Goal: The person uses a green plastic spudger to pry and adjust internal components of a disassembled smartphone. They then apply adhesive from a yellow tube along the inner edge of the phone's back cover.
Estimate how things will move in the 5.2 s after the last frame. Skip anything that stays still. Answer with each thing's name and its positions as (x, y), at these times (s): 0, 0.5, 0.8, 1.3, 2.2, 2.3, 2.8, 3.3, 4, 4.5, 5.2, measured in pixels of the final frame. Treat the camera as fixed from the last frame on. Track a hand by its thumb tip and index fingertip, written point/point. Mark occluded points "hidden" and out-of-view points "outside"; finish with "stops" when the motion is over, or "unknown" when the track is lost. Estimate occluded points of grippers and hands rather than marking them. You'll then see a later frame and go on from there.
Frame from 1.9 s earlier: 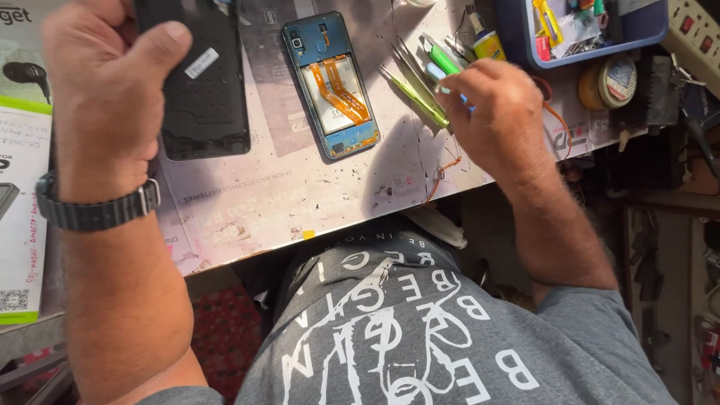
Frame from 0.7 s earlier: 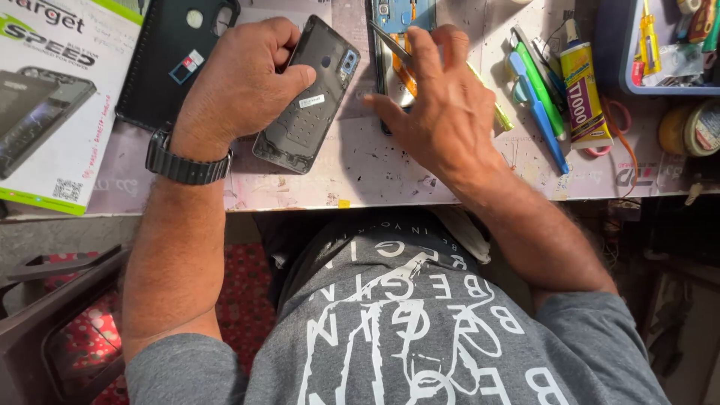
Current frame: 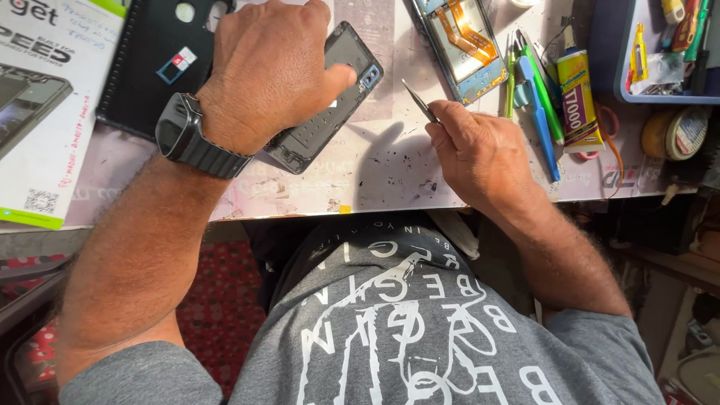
black phone back cover: (328, 101) (334, 111) (329, 122) (331, 126) (329, 126) (328, 126) (333, 120) (331, 120) (331, 118) (336, 105) (343, 92)
metal tweezers: (423, 105) (410, 109) (406, 104) (403, 106) (429, 98) (420, 109) (390, 117) (394, 116) (388, 123) (364, 157) (419, 114)
left hand: (340, 73)/(310, 35) (350, 75)/(358, 21) (361, 80)/(353, 71) (361, 82)/(347, 78) (377, 92)/(348, 79) (376, 89)/(347, 79) (379, 86)/(352, 71) (383, 87)/(357, 69) (383, 87)/(358, 68) (381, 71)/(355, 64) unknown
right hand: (428, 127)/(430, 111) (427, 122)/(421, 101) (427, 117)/(420, 100) (428, 126)/(420, 101) (437, 115)/(435, 97) (435, 123)/(432, 105) (418, 139)/(406, 110) (415, 139)/(404, 111) (408, 145)/(399, 121) (390, 164)/(377, 147) (391, 131)/(413, 91)

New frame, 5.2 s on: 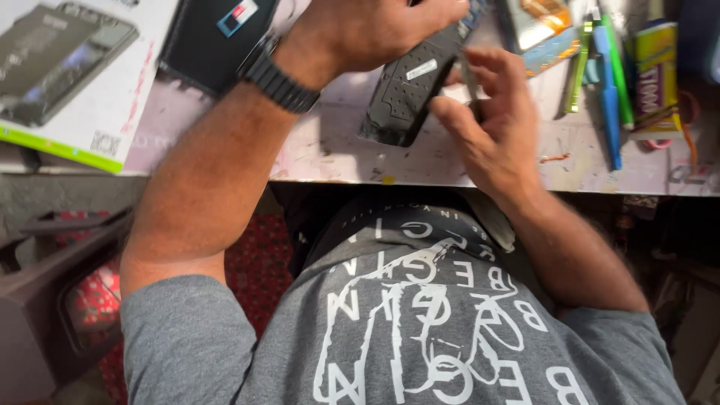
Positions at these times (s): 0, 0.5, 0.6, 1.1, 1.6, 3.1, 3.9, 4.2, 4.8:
black phone back cover: (394, 57) (410, 35) (400, 46) (384, 65) (385, 68) (367, 10) stops
opened blue smartphone: (538, 20) (538, 20) (538, 20) (538, 20) (538, 20) outside (570, 47) (561, 55) (556, 56)
metal tweezers: (470, 85) (495, 43) (482, 55) (468, 114) (460, 112) hidden hidden hidden hidden
right hand: (437, 103)/(467, 60) (443, 74)/(475, 33) (429, 83)/(459, 49) (420, 142)/(434, 113) (417, 136)/(428, 114) (496, 38)/outside (552, 93)/(497, 59) (536, 93)/(478, 83) (519, 93)/(485, 72)

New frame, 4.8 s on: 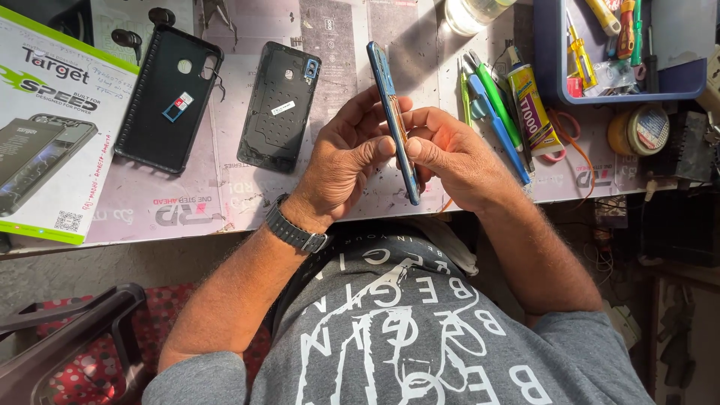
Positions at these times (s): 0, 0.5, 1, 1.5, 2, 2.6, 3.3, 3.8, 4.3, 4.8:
opened blue smartphone: (395, 123) (365, 121) (375, 138) (390, 130) stops
left hand: (388, 143)/(389, 90) (317, 116)/(395, 86) (389, 172)/(392, 103) (397, 178)/(372, 91) stops

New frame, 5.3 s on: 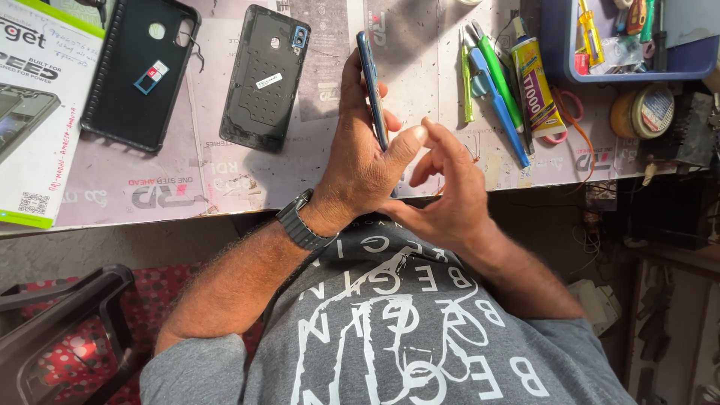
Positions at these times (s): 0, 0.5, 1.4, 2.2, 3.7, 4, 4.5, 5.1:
opened blue smartphone: (376, 107) (410, 87) (409, 92) (398, 99) (401, 132) stops
left hand: (419, 133)/(374, 54) (394, 138)/(367, 64) (390, 124)/(357, 56) (379, 117)/(368, 64) (407, 134)/(397, 83) stops
right hand: (383, 201)/(426, 125) (438, 161)/(440, 130) (448, 159)/(440, 131) (438, 164)/(431, 134) (443, 124)/(434, 123) (443, 128)/(436, 129) stops

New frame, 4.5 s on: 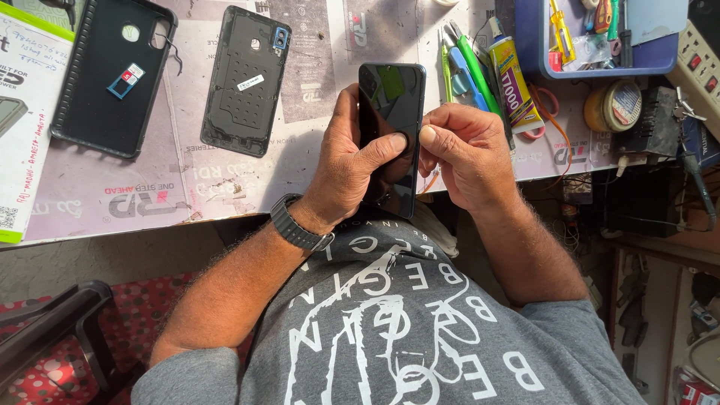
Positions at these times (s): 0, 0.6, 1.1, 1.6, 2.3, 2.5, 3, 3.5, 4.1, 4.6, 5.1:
opened blue smartphone: (390, 138) (392, 138) (391, 138) (392, 139) (390, 139) (392, 137) (371, 112) (378, 106) (384, 101) (382, 107) (349, 124)
left hand: (398, 140)/(385, 88) (399, 141)/(386, 89) (399, 141)/(386, 89) (397, 140)/(385, 89) (397, 139)/(385, 89) (398, 139)/(385, 87) (359, 112)/(357, 66) (339, 105)/(351, 56) (339, 108)/(348, 59) (347, 95)/(368, 67) (336, 83)/(372, 82)
right hand: (428, 131)/(423, 135) (429, 133)/(424, 136) (429, 133)/(424, 134) (429, 133)/(423, 133) (428, 133)/(422, 132) (428, 132)/(422, 131) (424, 159)/(411, 133) (424, 156)/(413, 132) (430, 141)/(416, 123) (422, 143)/(414, 125) (361, 204)/(380, 140)

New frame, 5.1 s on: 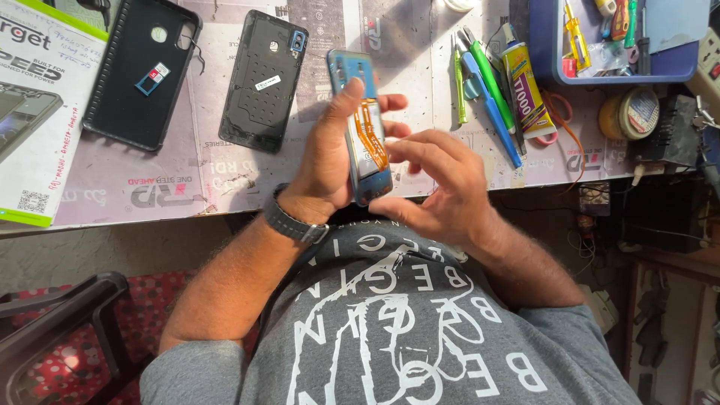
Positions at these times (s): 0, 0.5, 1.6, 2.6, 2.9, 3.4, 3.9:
black phone back cover: (263, 81) (263, 81) (263, 81) (275, 70) (324, 85) (289, 85) (302, 93)
opened blue smartphone: (361, 126) (375, 141) (372, 116) (383, 115) stops
left hand: (349, 87)/(385, 85) (355, 87)/(410, 102) (364, 181)/(362, 157) (256, 64)/(233, 33) (291, 80)/(292, 65) (274, 84)/(262, 47) (299, 104)/(277, 59)
right hand: (371, 205)/(391, 142) (407, 87)/(398, 60) (386, 66)/(385, 53) (405, 141)/(411, 117) (351, 136)/(344, 107) (425, 152)/(436, 147) (530, 126)/(555, 116)

